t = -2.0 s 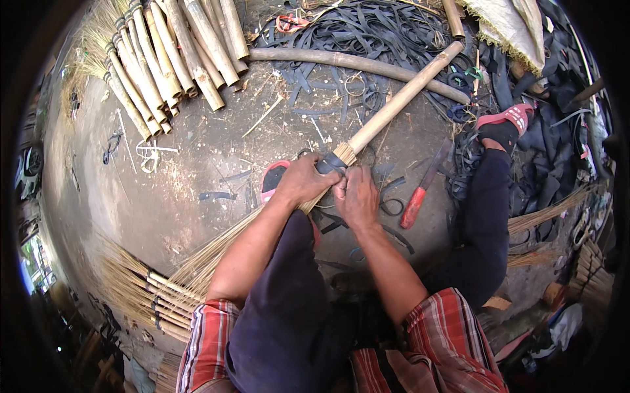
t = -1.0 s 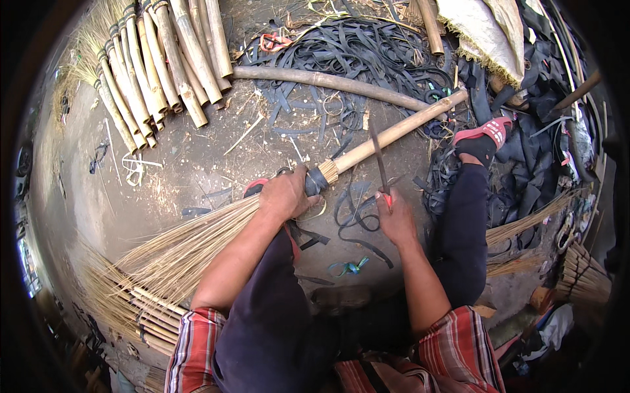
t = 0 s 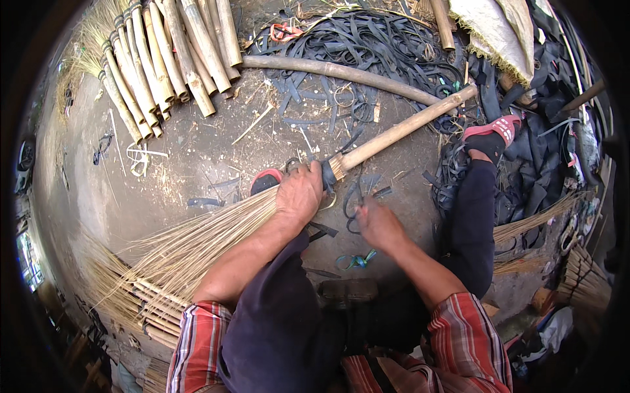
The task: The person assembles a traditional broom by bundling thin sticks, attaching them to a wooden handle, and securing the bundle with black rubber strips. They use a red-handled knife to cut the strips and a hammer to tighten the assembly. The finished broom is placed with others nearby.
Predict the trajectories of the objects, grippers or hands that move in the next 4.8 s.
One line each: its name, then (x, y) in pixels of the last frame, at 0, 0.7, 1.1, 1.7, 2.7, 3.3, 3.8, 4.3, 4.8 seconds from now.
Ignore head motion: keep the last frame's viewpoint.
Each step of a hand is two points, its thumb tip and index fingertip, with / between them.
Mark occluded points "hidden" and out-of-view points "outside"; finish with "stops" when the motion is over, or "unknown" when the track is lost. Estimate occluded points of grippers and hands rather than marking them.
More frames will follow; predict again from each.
stick broom with bamboo handle: (329, 172) (326, 172) (322, 173) (322, 172) (320, 169) (320, 168) (317, 171) (315, 171) (310, 170)
red-handled knife: (359, 192) (378, 173) (345, 189) (348, 193) (361, 185) (347, 186) (345, 192) (342, 190) (372, 178)
left hand: (321, 196)/(310, 174) (319, 192)/(305, 168) (319, 188)/(304, 161) (319, 192)/(300, 170) (311, 190)/(297, 166) (314, 188)/(300, 168) (309, 191)/(297, 169) (311, 188)/(295, 165) (301, 190)/(288, 169)
right hand: (363, 205)/(369, 207) (373, 196)/(379, 196) (358, 210)/(366, 209) (357, 208)/(364, 209) (360, 201)/(366, 205) (354, 206)/(361, 207) (360, 201)/(365, 207) (348, 211)/(354, 210) (357, 202)/(363, 201)

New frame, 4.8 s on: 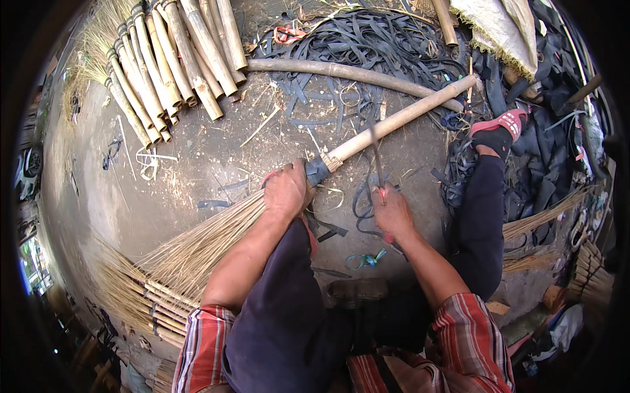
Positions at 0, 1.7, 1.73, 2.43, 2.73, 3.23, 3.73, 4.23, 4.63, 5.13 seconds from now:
stick broom with bamboo handle: (319, 170) (318, 170) (317, 169) (321, 168) (322, 166) (318, 167) (320, 169) (320, 167) (330, 167) (337, 171)
red-handled knife: (380, 177) (362, 183) (372, 182) (377, 181) (374, 179) (359, 179) (359, 182) (384, 165) (393, 164) (393, 164)
left hand: (310, 191)/(297, 169) (317, 188)/(297, 165) (318, 190)/(298, 166) (326, 183)/(306, 158) (327, 182)/(305, 155) (329, 182)/(309, 159) (325, 189)/(307, 160) (316, 202)/(292, 157) (317, 207)/(301, 169) (318, 203)/(307, 173)
right hand: (367, 201)/(373, 200) (365, 202)/(372, 200) (364, 204)/(371, 202) (366, 204)/(372, 202) (365, 201)/(371, 200) (364, 202)/(372, 199) (363, 202)/(370, 200) (374, 185)/(385, 170) (326, 196)/(332, 184) (351, 133)/(354, 132)

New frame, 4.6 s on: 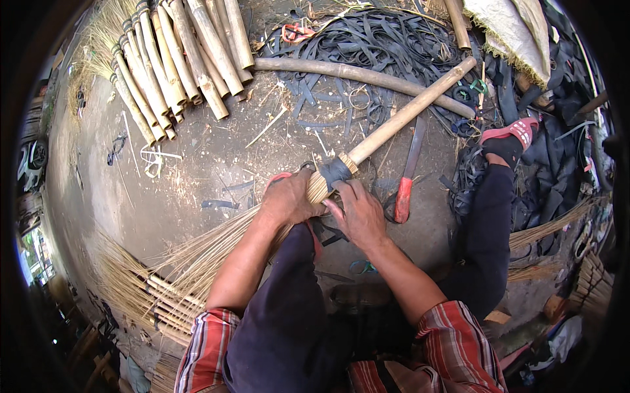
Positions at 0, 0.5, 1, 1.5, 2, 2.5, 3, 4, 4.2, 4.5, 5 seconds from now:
stick broom with bamboo handle: (337, 172) (344, 176) (340, 180) (347, 176) (355, 172) (349, 174) (352, 186) (347, 171) stops
black rubber strip: hidden (349, 151) (329, 194) (339, 189) (369, 161) (333, 177) (345, 193) (331, 190) (338, 189) (339, 190) (340, 201)
left hand: (322, 212)/(307, 173) (324, 207)/(313, 177) (326, 209)/(313, 184) (325, 219)/(325, 185) (323, 212)/(317, 178) (326, 209)/(312, 181) (327, 222)/(325, 199) (326, 205)/(304, 171) (329, 207)/(304, 164) (331, 206)/(314, 163) (327, 205)/(316, 181)
right hand: (332, 202)/(338, 189) (359, 138)/(363, 136) (326, 173)/(330, 169) (363, 236)/(357, 233) (406, 175)/(398, 163) (353, 180)/(364, 177) (362, 206)/(365, 200) (348, 198)/(345, 186) (354, 204)/(351, 193) (355, 203)/(352, 193) (357, 232)/(352, 231)

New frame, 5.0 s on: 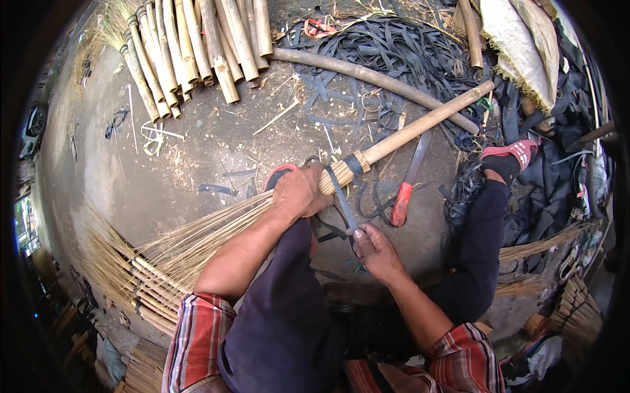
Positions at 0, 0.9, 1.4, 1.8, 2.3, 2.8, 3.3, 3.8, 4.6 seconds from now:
stick broom with bamboo handle: (350, 167) (346, 170) (349, 175) (348, 171) (358, 179) (360, 177) (355, 171) stops
black rubber strip: (342, 198) (328, 178) (335, 188) (333, 193) (337, 187) (340, 185) (338, 180) (334, 185) (348, 207)
left hand: (329, 201)/(320, 176) (325, 206)/(313, 180) (327, 203)/(320, 178) (324, 203)/(316, 178) (334, 214)/(319, 183) (336, 212)/(327, 180) (329, 203)/(319, 170) (321, 184)/(316, 173) (337, 207)/(322, 173)
right hand: (356, 230)/(350, 229) (343, 189)/(347, 185) (341, 190)/(339, 194) (344, 211)/(340, 218) (343, 193)/(338, 193) (346, 189)/(342, 195) (340, 190)/(335, 199) (339, 208)/(331, 226) (369, 256)/(368, 270)

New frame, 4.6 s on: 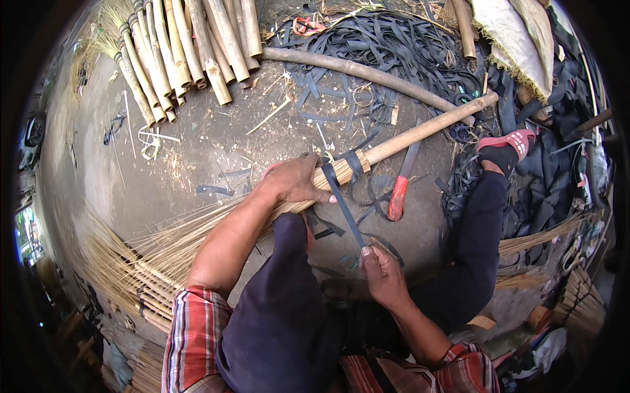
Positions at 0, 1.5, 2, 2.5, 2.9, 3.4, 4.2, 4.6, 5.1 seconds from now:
stick broom with bamboo handle: (349, 166) (352, 165) (346, 172) (345, 162) (343, 159) (344, 160) (322, 150) (274, 107) (265, 80)
black rubber strip: (342, 202) (332, 178) (333, 180) (328, 174) (328, 172) (329, 173) (300, 157) (255, 95) (250, 57)
left hand: (332, 203)/(316, 170) (336, 194)/(322, 171) (336, 197)/(319, 171) (338, 188)/(312, 164) (334, 186)/(313, 165) (337, 187)/(315, 169) (291, 175)/(294, 135) (231, 103)/(237, 99) (297, 162)/(305, 132)
right hand: (364, 251)/(363, 265) (355, 198)/(354, 186) (341, 164)/(336, 155) (349, 191)/(354, 188) (335, 193)/(344, 189) (337, 190)/(347, 183) (337, 169)/(329, 128) (280, 133)/(295, 90) (255, 89)/(261, 77)

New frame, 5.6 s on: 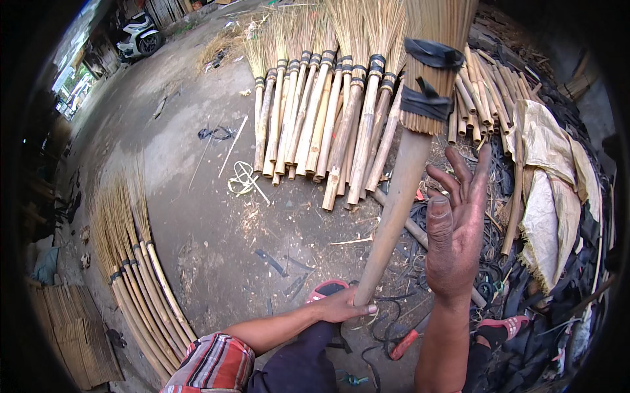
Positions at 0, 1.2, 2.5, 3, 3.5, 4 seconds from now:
stick broom with bamboo handle: (429, 90) (301, 63) hidden hidden hidden hidden
left hand: (375, 308)/(371, 301) (276, 177)/(271, 180) (403, 256)/(399, 233) (426, 368)/(428, 336) (422, 363)/(421, 332) (415, 360)/(415, 331)
right hand: (441, 196)/(476, 153) (397, 340)/(400, 336) outside (452, 388)/outside outside outside

